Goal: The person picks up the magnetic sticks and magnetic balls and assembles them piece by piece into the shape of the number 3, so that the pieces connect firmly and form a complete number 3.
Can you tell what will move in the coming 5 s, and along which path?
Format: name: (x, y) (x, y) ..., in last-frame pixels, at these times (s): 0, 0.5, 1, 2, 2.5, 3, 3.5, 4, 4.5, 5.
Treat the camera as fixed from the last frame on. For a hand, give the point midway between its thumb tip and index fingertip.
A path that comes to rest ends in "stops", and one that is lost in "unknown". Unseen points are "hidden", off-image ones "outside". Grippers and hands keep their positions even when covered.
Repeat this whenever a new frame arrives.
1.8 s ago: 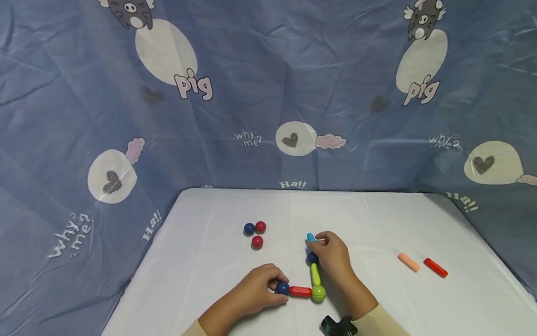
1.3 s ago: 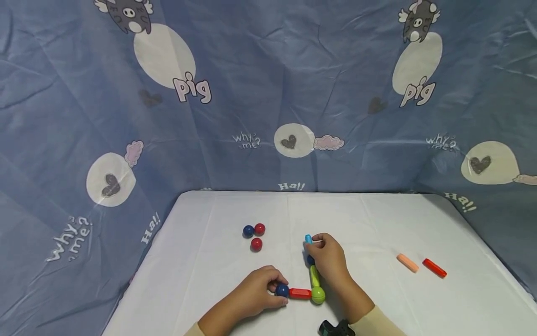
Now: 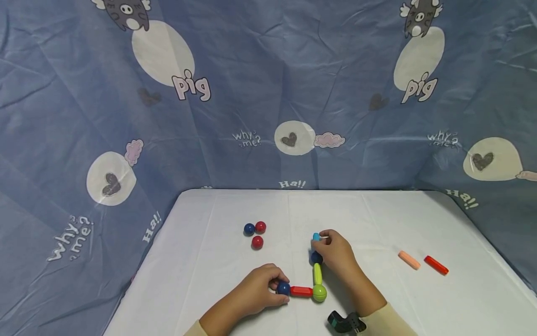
red magnetic ball: (260, 227) (260, 227) (260, 227) (262, 229) (270, 226) (289, 221) (308, 222) (315, 228) stops
right hand: (311, 237) (290, 233) (262, 226) (257, 228) (264, 225) (283, 221) (303, 221) (311, 227) stops

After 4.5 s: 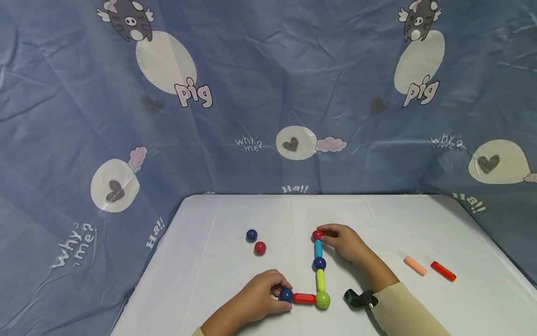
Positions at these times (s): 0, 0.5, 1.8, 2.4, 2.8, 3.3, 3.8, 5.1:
right hand: (314, 234) (314, 234) (344, 247) (375, 250) (398, 252) (410, 259) (414, 274) (407, 269)

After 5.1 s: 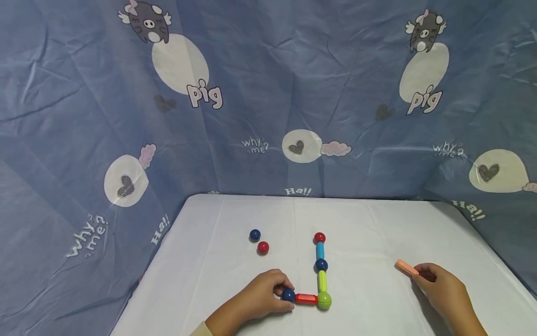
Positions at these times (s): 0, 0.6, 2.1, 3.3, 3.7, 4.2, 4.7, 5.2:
peach magnetic stick: (407, 269) (372, 265) (318, 232) (306, 231) (307, 232) stops
left hand: (289, 300) (289, 301) (288, 301) (288, 300) (288, 300) (289, 299) (289, 298) (256, 249)
right hand: (408, 272) (372, 268) (315, 234) (307, 233) stops

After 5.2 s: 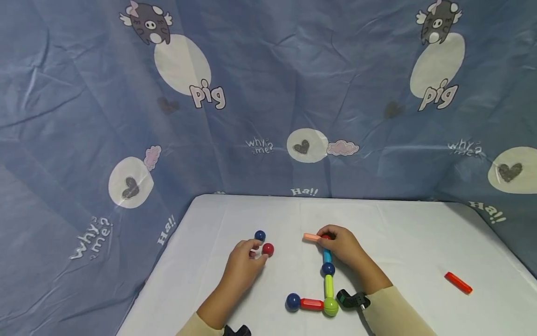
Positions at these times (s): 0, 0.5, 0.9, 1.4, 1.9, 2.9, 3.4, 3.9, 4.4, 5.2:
red magnetic ball: (268, 249) (268, 250) (271, 253) (280, 255) (290, 252) (297, 242) stops
left hand: (260, 251) (264, 250) (265, 252) (276, 255) (285, 251) (292, 241) stops

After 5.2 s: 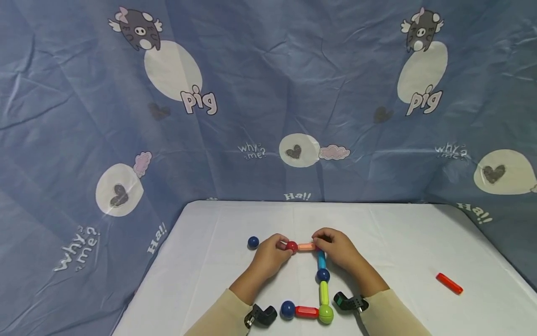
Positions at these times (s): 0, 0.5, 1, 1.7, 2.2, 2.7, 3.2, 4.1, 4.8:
red magnetic stick: (450, 284) (450, 284) (450, 284) (449, 283) (449, 283) (450, 285) (443, 282) (396, 273) (352, 277)
right hand: (307, 239) (335, 227) (371, 239) (433, 265) (443, 287) (450, 298) (443, 292) (392, 275) (350, 281)

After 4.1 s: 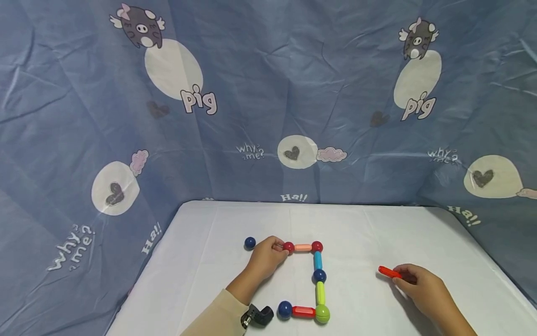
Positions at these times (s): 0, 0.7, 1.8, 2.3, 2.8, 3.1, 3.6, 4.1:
red magnetic stick: (391, 273) (349, 278) (314, 267) (307, 269) stops
right hand: (387, 275) (346, 282) (311, 271) (304, 272) (303, 274) (302, 275) (306, 275) (308, 275)

